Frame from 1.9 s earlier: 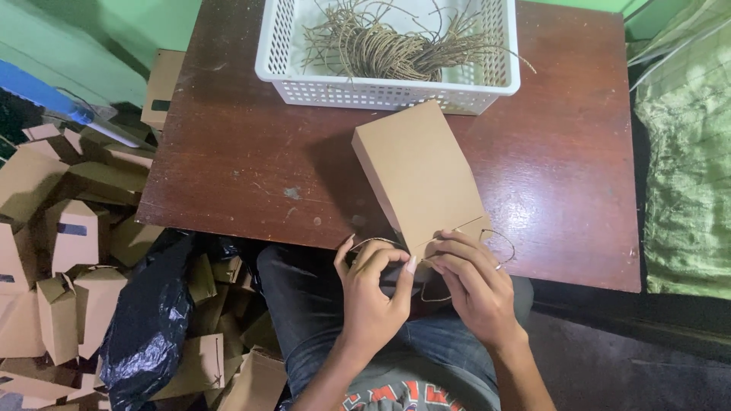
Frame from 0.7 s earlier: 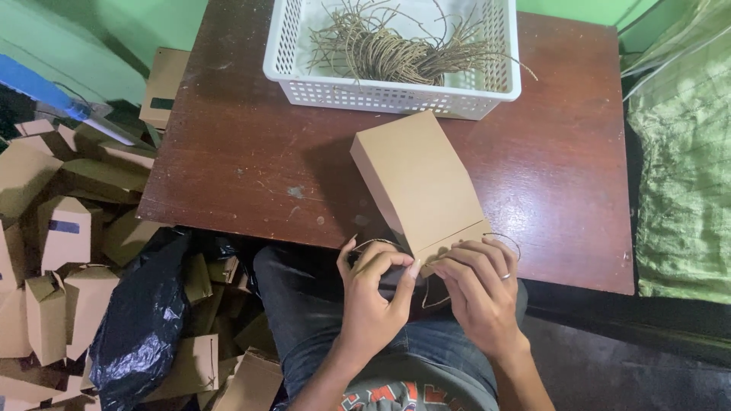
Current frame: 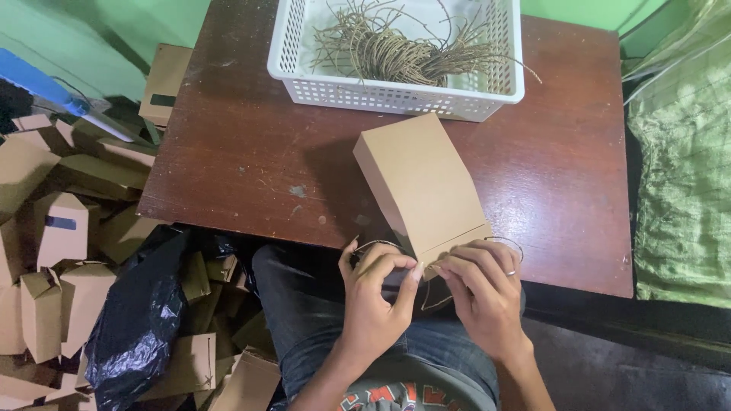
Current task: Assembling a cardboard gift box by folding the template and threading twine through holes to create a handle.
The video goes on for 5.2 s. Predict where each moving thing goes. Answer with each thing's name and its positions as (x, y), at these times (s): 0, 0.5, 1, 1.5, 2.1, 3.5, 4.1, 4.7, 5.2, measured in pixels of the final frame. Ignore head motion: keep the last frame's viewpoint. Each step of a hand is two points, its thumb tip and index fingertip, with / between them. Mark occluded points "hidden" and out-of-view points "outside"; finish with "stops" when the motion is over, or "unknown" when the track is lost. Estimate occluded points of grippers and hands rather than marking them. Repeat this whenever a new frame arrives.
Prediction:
brown cardboard gift box: (421, 192) (421, 193) (421, 193) (420, 194) (420, 195) (404, 208) (396, 219) (399, 219) (408, 240)
single twine strand: (515, 243) (514, 243) (506, 240) (509, 241) (503, 241) (438, 282) (420, 312) (418, 306) (445, 321)
left hand: (417, 269)/(415, 272) (417, 270)/(413, 273) (417, 270)/(413, 274) (417, 272)/(414, 276) (417, 271)/(413, 275) (463, 302)/(436, 274) (460, 310)/(446, 299) (448, 330)/(434, 294) (428, 333)/(387, 317)
right hand: (443, 267)/(441, 264) (439, 272)/(444, 266) (441, 270)/(443, 270) (441, 275)/(447, 270) (448, 273)/(445, 273) (463, 294)/(464, 290) (460, 304)/(457, 299) (458, 306)/(457, 308) (491, 365)/(511, 285)

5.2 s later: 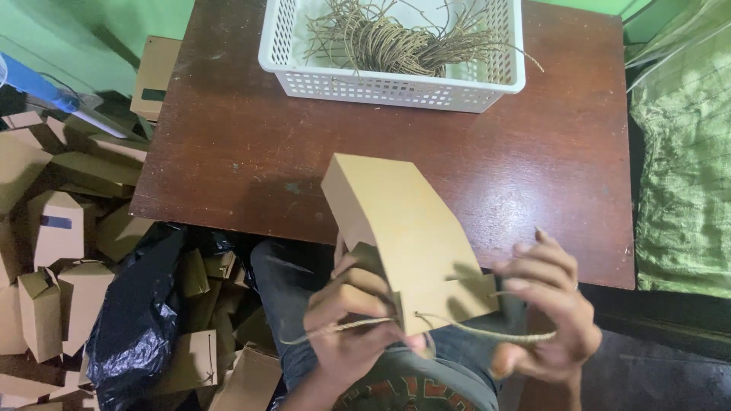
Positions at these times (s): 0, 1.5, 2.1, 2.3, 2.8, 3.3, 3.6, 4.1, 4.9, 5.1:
brown cardboard gift box: (407, 240) (523, 301) (535, 292) (530, 291) (512, 290) (494, 292) (483, 297) (486, 298) (506, 299) (463, 341)
single twine strand: (445, 322) (542, 328) (553, 266) (549, 260) (507, 254) (476, 256) (464, 260) (468, 264) (425, 257) (358, 296)
left hand: (428, 336)/(386, 319) (405, 300)/(401, 304) (370, 271)/(363, 279) (364, 275)/(358, 286) (348, 283)/(301, 285) (345, 295)/(295, 288) (351, 291)/(314, 300) (340, 286)/(329, 296) (249, 256)/(240, 266) (187, 234)/(189, 247)
right hand: (493, 366)/(513, 284) (596, 283)/(606, 292) (642, 268)/(614, 269) (628, 266)/(639, 260) (591, 251)/(577, 250) (562, 251)/(547, 265) (545, 253)/(530, 255) (550, 255)/(534, 263) (579, 259)/(562, 258) (499, 310)/(508, 304)

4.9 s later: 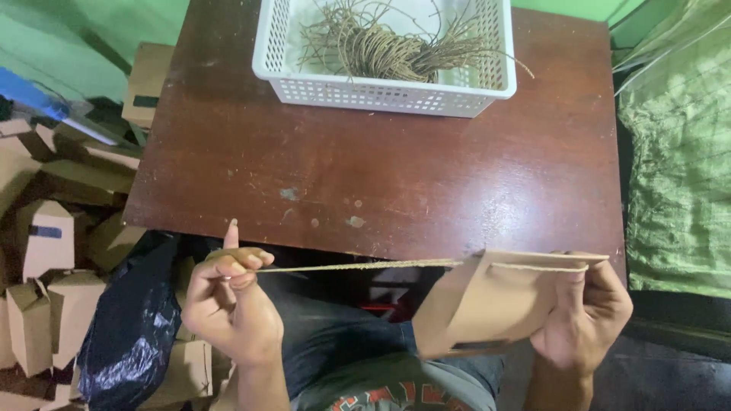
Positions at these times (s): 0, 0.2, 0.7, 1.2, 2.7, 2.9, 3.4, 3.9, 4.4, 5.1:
brown cardboard gift box: (503, 304) (461, 347) (477, 322) (498, 315) (437, 369) (466, 296) (471, 291) (438, 250) (413, 208) (403, 190)
single twine strand: (423, 264) (356, 303) (388, 270) (360, 317) (556, 299) (555, 273) (493, 273) (524, 282) (452, 267) (451, 261)
left hand: (247, 265)/(238, 276) (184, 244)/(186, 257) (192, 276)/(183, 289) (221, 265)/(218, 271) (436, 261)/(444, 226) (377, 342)/(426, 262) (413, 279)/(416, 270) (383, 299)/(392, 293) (373, 270)/(385, 266) (432, 314)/(404, 252)
right hand: (573, 263)/(556, 262) (495, 315)/(504, 309) (540, 276)/(541, 260) (568, 314)/(553, 309) (485, 335)/(482, 345) (532, 280)/(527, 278) (561, 283)/(542, 272) (571, 272)/(586, 273) (500, 265)/(509, 263) (497, 267)/(502, 267)

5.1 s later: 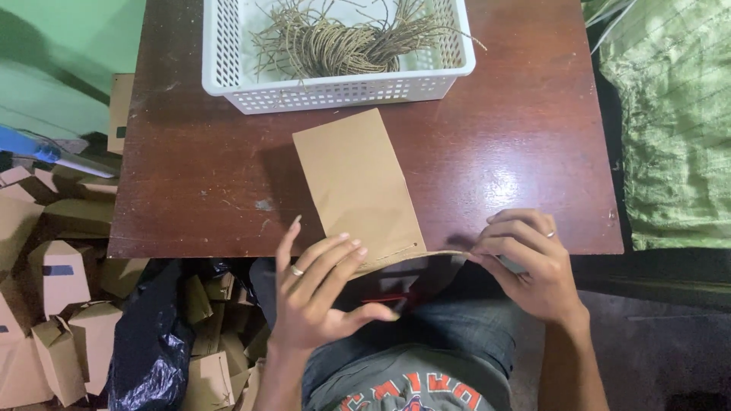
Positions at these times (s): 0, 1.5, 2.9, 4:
brown cardboard gift box: (358, 191) (394, 227) (384, 207) (383, 205)
single twine strand: (420, 255) (406, 264) (436, 276) (408, 271)
left hand: (401, 313)/(368, 253) (376, 316)/(371, 277) (409, 268)/(415, 275) (394, 262)/(400, 267)
right hand: (472, 253)/(477, 252) (402, 296)/(403, 293) (448, 272)/(454, 267) (418, 267)/(414, 267)

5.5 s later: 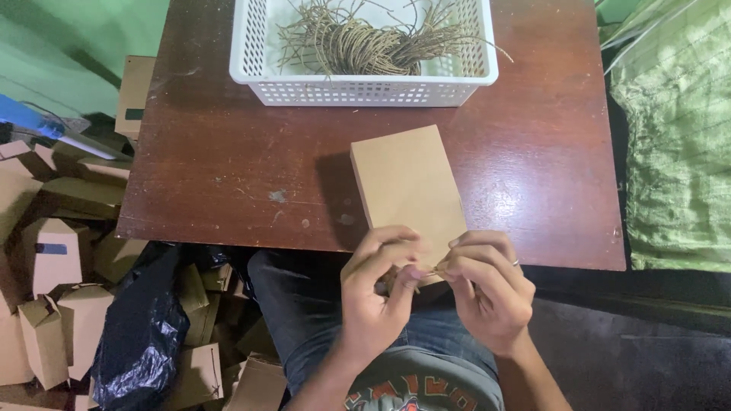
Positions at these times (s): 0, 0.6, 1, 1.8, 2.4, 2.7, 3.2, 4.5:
single twine strand: (432, 272) (438, 274) (436, 271) (428, 278) (433, 296) (430, 292) (441, 303) (443, 300)
left hand: (424, 267)/(428, 252) (427, 275)/(439, 262) (431, 276)/(430, 278) (420, 278)/(416, 283) (430, 300)/(427, 302) (424, 290)/(422, 293) (434, 309)/(433, 304) (421, 288)/(423, 298)
right hand: (442, 270)/(447, 269) (443, 270)/(446, 269) (445, 271)/(446, 278) (444, 293)/(458, 308) (447, 296)/(461, 298) (440, 290)/(438, 290) (442, 313)/(443, 307) (498, 291)/(450, 297)

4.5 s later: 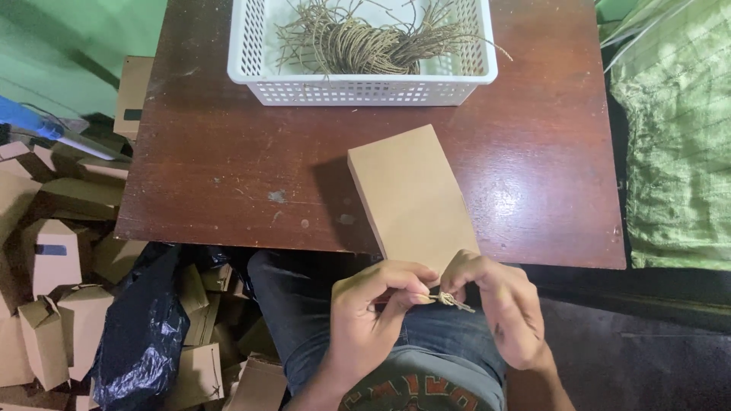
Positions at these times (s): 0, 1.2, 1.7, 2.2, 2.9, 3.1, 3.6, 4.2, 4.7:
brown cardboard gift box: (412, 205) (416, 205) (412, 205) (414, 204) (411, 204) (408, 201) (407, 206) (439, 223) (416, 253)
single twine strand: (443, 299) (436, 284) (427, 299) (455, 301) (463, 258) (462, 260) (469, 261) (468, 288) (450, 331)
left hand: (421, 287)/(423, 297) (402, 279)/(404, 286) (444, 318)/(433, 275) (461, 307)/(454, 305) (453, 283)/(432, 248) (450, 284)/(431, 255) (429, 288)/(427, 273) (458, 297)/(473, 284) (430, 333)/(434, 331)
right hand: (499, 290)/(450, 296) (484, 289)/(439, 285) (468, 292)/(460, 296) (468, 297)/(461, 308) (523, 230)/(514, 238) (526, 228)/(519, 237) (537, 224)/(523, 235) (494, 284)/(483, 296) (473, 314)/(465, 323)

